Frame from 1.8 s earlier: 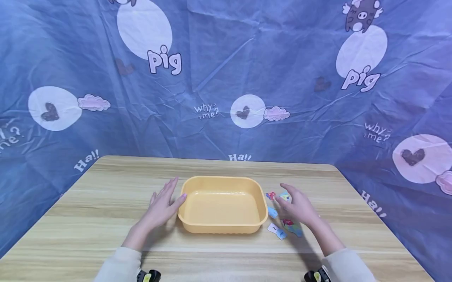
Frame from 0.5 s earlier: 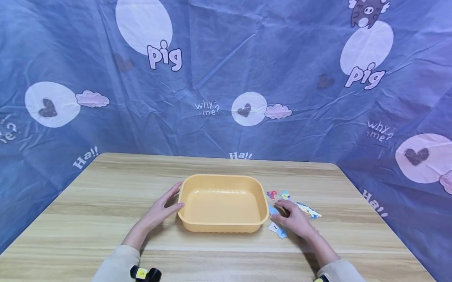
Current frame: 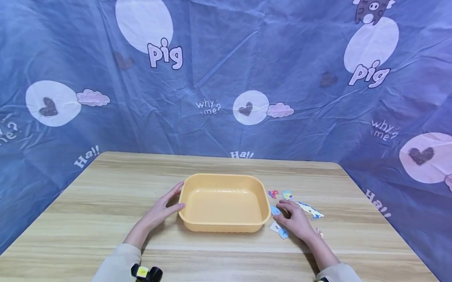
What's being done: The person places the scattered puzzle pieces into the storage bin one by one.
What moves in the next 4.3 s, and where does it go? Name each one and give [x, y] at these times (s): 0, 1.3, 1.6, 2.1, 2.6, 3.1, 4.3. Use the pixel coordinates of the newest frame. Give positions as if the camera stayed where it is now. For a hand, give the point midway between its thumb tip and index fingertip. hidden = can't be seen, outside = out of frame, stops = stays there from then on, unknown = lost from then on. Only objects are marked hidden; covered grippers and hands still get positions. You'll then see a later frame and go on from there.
light blue puzzle piece with pink tip: [275, 210] [275, 211] [276, 210] [276, 209] [275, 206] [279, 200] [276, 180]
right hand: [281, 213] [281, 214] [282, 212] [283, 211] [285, 209] [289, 202] [287, 184]

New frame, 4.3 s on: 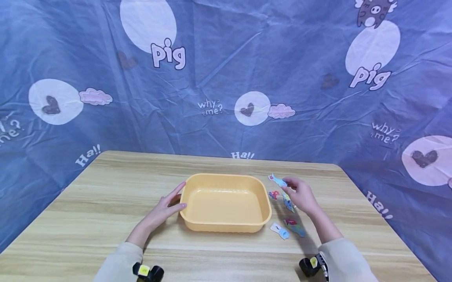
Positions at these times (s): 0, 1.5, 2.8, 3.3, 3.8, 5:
light blue puzzle piece with pink tip: [278, 181] [237, 169] [209, 177] [205, 182] [203, 185] [203, 191]
right hand: [288, 185] [246, 172] [217, 180] [212, 185] [210, 188] [210, 194]

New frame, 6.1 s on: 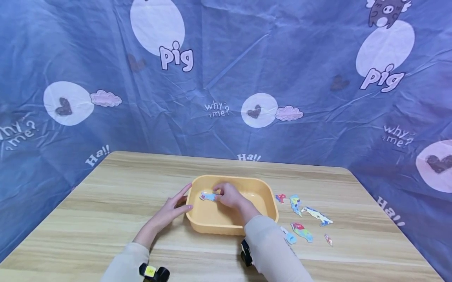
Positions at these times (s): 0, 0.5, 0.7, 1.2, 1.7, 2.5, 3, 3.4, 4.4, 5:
right hand: [217, 196] [217, 194] [216, 193] [218, 190] [219, 185] [244, 177] [268, 175] [280, 177] [288, 190] [289, 196]

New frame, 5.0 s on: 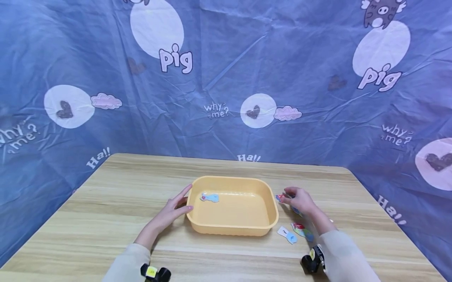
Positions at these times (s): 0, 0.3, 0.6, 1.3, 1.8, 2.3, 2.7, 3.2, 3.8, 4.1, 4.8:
small red and purple puzzle piece: [280, 197] [281, 197] [281, 197] [280, 197] [281, 197] [280, 196] [280, 192] [279, 181] [272, 169] [266, 166] [247, 167]
right hand: [289, 196] [288, 198] [288, 200] [288, 199] [288, 199] [288, 199] [288, 195] [286, 184] [279, 171] [273, 168] [252, 170]

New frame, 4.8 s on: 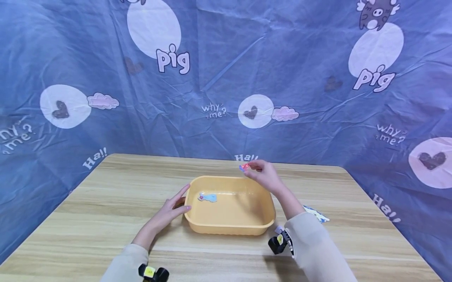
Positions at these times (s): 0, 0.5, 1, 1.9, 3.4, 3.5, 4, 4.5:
small red and purple puzzle piece: [244, 167] [233, 174] [227, 181] [223, 190] [223, 195] stops
right hand: [250, 170] [238, 177] [231, 183] [226, 193] [227, 198] stops

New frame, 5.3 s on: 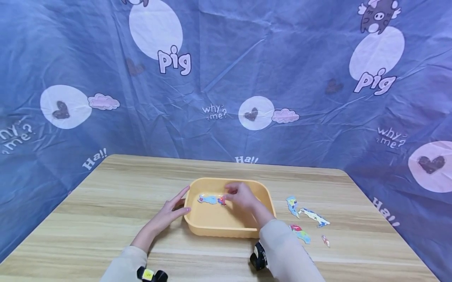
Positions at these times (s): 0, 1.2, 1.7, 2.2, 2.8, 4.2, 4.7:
right hand: [228, 194] [256, 176] [279, 188] [297, 212] [301, 227] [293, 244] [293, 244]

